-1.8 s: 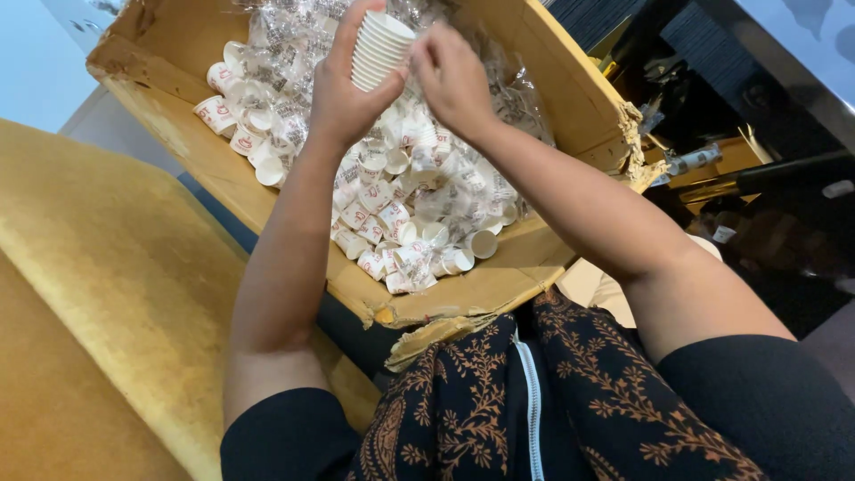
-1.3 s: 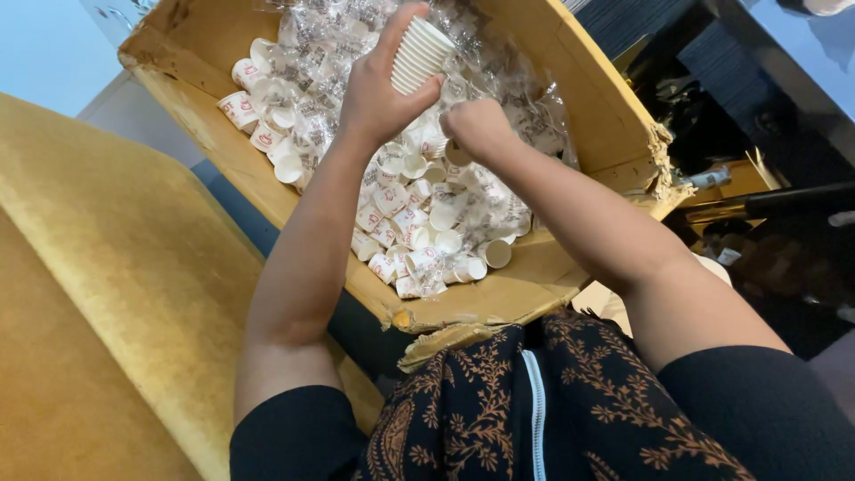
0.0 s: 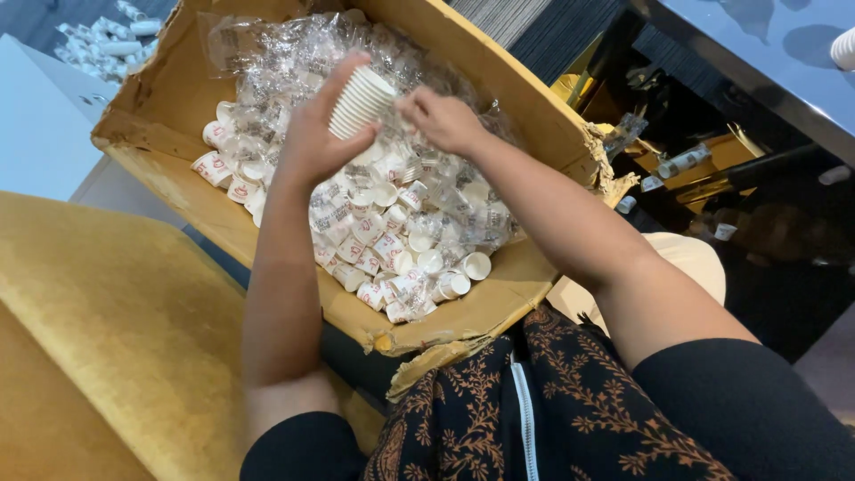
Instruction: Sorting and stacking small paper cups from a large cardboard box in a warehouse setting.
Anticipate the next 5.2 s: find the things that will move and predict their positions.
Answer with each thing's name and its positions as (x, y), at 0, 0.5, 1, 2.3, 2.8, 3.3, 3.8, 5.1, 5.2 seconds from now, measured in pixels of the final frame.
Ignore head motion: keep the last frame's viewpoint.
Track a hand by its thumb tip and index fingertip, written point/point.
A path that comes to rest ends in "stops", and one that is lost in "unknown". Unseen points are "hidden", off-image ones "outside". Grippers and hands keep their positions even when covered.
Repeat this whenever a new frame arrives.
tall stack of white paper cups: (358, 104) (379, 113) (348, 103) (376, 104) (373, 105) (353, 93) (354, 83) (372, 97) (367, 91)
white paper cup with red print: hidden (397, 193) (401, 76) hidden hidden hidden hidden hidden hidden
left hand: (374, 125)/(362, 53) (394, 142)/(392, 68) (367, 132)/(353, 53) (393, 132)/(379, 51) (390, 136)/(378, 56) (367, 128)/(343, 49) (375, 114)/(344, 32) (390, 128)/(370, 42) (385, 122)/(362, 37)
right hand: (397, 124)/(406, 121) (408, 221)/(388, 205) (396, 105)/(406, 64) (412, 227)/(393, 215) (410, 168)/(401, 158) (375, 55)/(395, 73) (394, 157)/(384, 151) (407, 130)/(410, 119) (403, 138)/(406, 112)

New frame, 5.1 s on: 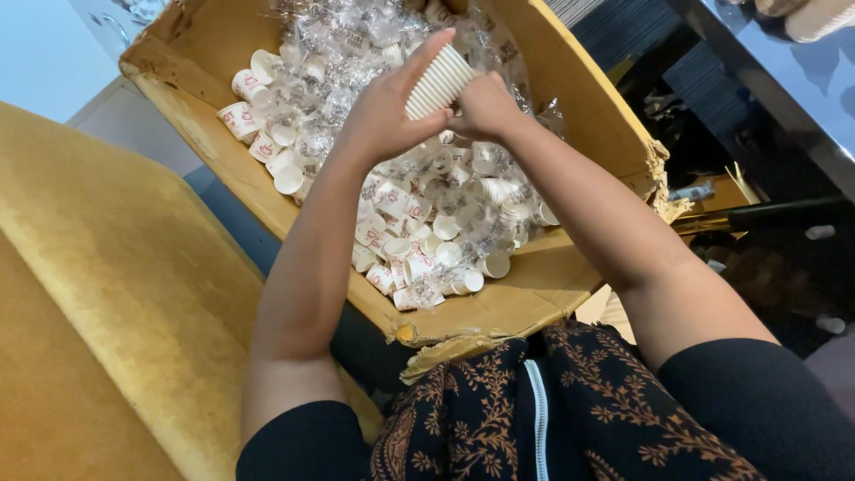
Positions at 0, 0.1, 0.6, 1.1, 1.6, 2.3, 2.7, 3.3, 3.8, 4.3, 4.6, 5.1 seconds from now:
tall stack of white paper cups: (436, 84) (433, 78) (428, 91) (425, 56) (422, 91) (423, 72) (419, 68) (420, 45) (419, 55) (426, 61) (427, 63) (419, 60)
left hand: (446, 119)/(447, 29) (443, 112)/(441, 23) (437, 124)/(431, 37) (443, 90)/(411, 5) (438, 120)/(426, 48) (440, 102)/(428, 24) (434, 103)/(422, 25) (426, 77)/(404, 6) (427, 85)/(410, 11) (436, 94)/(427, 20) (435, 94)/(425, 20) (427, 89)/(418, 19)
right hand: (449, 125)/(453, 114) (445, 132)/(452, 106) (453, 26)/(441, 28) (429, 154)/(437, 132) (442, 50)/(426, 33) (459, 98)/(456, 86) (450, 32)/(451, 44) (434, 199)/(426, 189) (458, 129)/(469, 130) (447, 161)/(442, 143) (449, 130)/(441, 131) (456, 140)/(449, 133)

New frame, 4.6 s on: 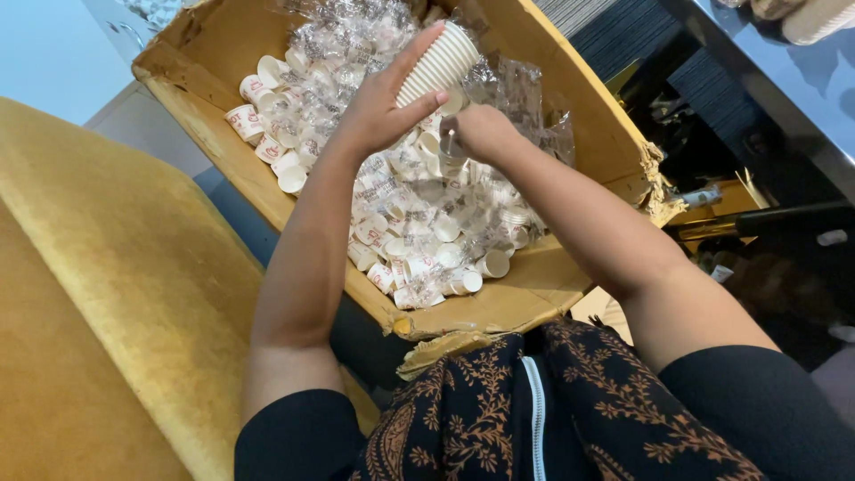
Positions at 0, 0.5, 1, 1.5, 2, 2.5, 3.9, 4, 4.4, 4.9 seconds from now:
tall stack of white paper cups: (437, 67) (441, 65) (452, 65) (456, 75) (446, 95) (433, 55) (438, 62) (444, 62) (434, 69) (443, 58)
white paper cup with red print: hidden (454, 127) (479, 34) hidden hidden hidden hidden hidden hidden hidden
left hand: (445, 98)/(436, 25) (436, 93)/(429, 24) (443, 102)/(436, 26) (454, 113)/(449, 33) (448, 125)/(449, 55) (428, 92)/(413, 17) (429, 106)/(422, 26) (431, 106)/(424, 26) (427, 111)/(420, 38) (429, 103)/(422, 30)
right hand: (456, 134)/(448, 135) (463, 144)/(456, 137) (498, 22)/(486, 21) (476, 40)/(468, 31) (450, 168)/(444, 158) (499, 11)/(497, 6) (486, 18)/(478, 8) (483, 19)/(480, 6) (468, 50)/(460, 20) (443, 199)/(447, 198)

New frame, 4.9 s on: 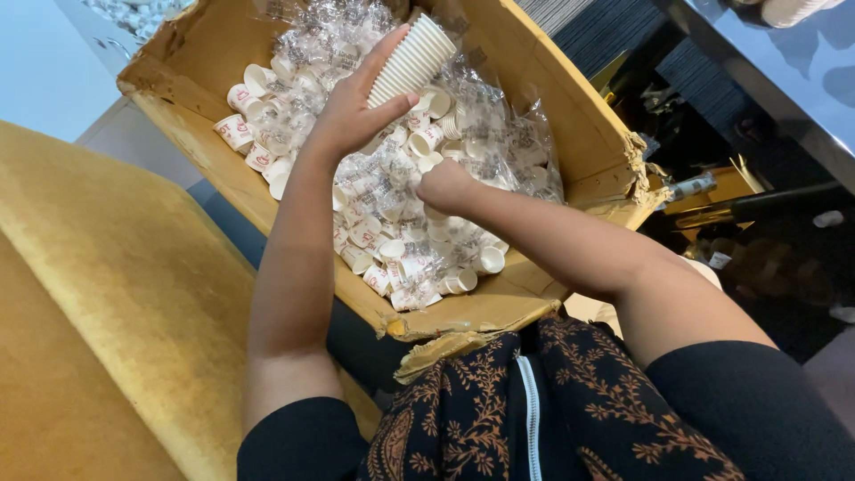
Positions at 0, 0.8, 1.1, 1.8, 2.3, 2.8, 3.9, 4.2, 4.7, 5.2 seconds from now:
tall stack of white paper cups: (410, 61) (434, 97) (441, 90) (621, 171) outside outside outside hidden hidden hidden
left hand: (413, 103)/(401, 29) (416, 141)/(423, 68) (437, 133)/(425, 59) (514, 115)/(538, 127) outside (558, 181)/(565, 143) (637, 419)/outside (424, 97)/(426, 33) (451, 127)/(448, 89) (454, 127)/(452, 100)
right hand: (435, 198)/(439, 197) (450, 69)/(443, 59) (456, 41)/(412, 40) (509, 241)/(492, 115) outside outside (441, 148)/(427, 119) (458, 252)/(435, 244) (434, 155)/(421, 146) (446, 158)/(438, 148)

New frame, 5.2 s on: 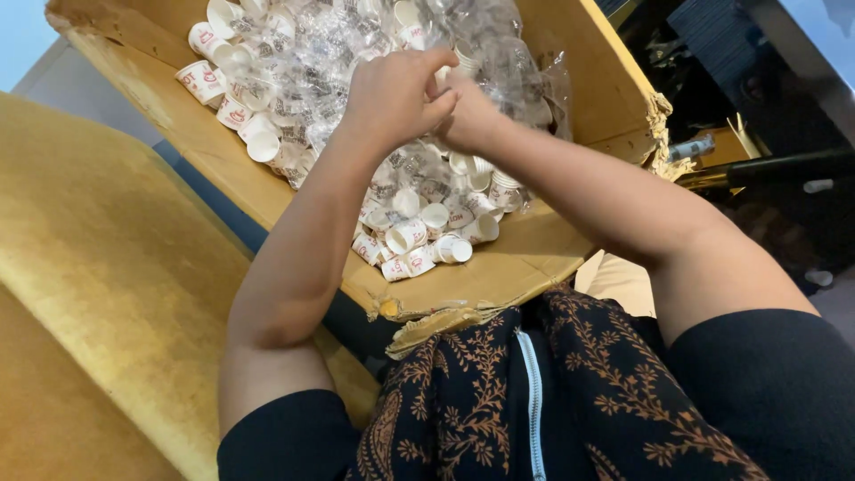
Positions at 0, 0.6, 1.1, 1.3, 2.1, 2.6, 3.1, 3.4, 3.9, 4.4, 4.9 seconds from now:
short stack of white paper cups: hidden hidden (426, 91) (423, 84) (399, 32) (410, 55) outside (398, 22) (394, 23) (397, 35) (408, 40)
white paper cup with red print: hidden hidden hidden hidden hidden hidden hidden hidden hidden outside (424, 22)
left hand: (453, 95)/(451, 64) (451, 99)/(450, 66) (430, 116)/(411, 53) (435, 130)/(421, 66) (436, 58)/(402, 38) (435, 70)/(417, 35) (414, 13)/outside (442, 45)/outside (437, 46)/outside (437, 62)/outside (451, 58)/outside
right hand: (441, 130)/(432, 119) (459, 220)/(454, 213) (441, 133)/(444, 92) (430, 103)/(437, 61) (458, 176)/(442, 155) (434, 51)/(426, 32) (457, 167)/(457, 169) (477, 154)/(468, 135) (464, 103)/(468, 104) outside outside

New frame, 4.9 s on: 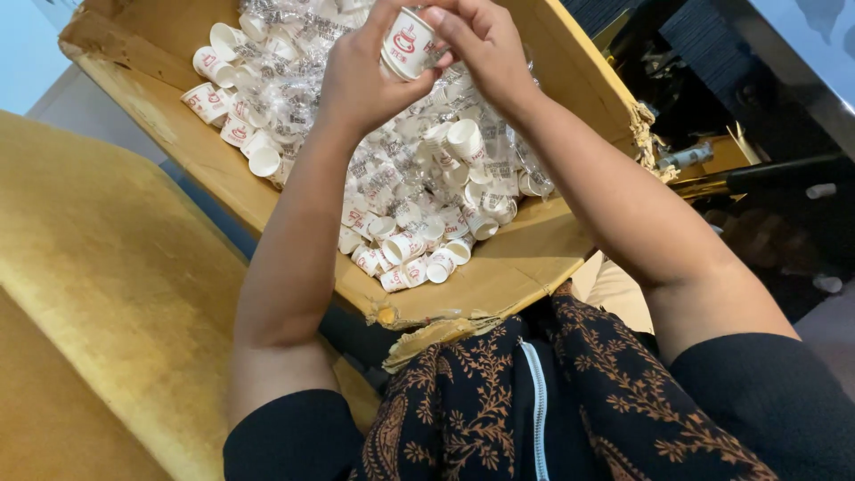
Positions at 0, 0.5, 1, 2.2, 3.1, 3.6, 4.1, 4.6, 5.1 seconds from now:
short stack of white paper cups: (398, 59) (351, 22) (400, 59) (373, 34) (380, 37) (410, 68) (398, 46) (416, 63) (401, 42)
left hand: (440, 75)/(419, 3) (402, 19)/(358, 14) (441, 85)/(409, 3) (417, 40)/(375, 14) (423, 44)/(385, 15) (436, 76)/(424, 30) (433, 64)/(401, 15) (438, 93)/outside (440, 60)/(409, 12)
right hand: (431, 20)/(420, 12) (450, 135)/(451, 124) (425, 25)/(433, 7) (453, 164)/(448, 147) (451, 143)/(447, 113) (422, 32)/(424, 11) (451, 105)/(473, 73) (433, 19)/(442, 15) (454, 116)/(465, 80)

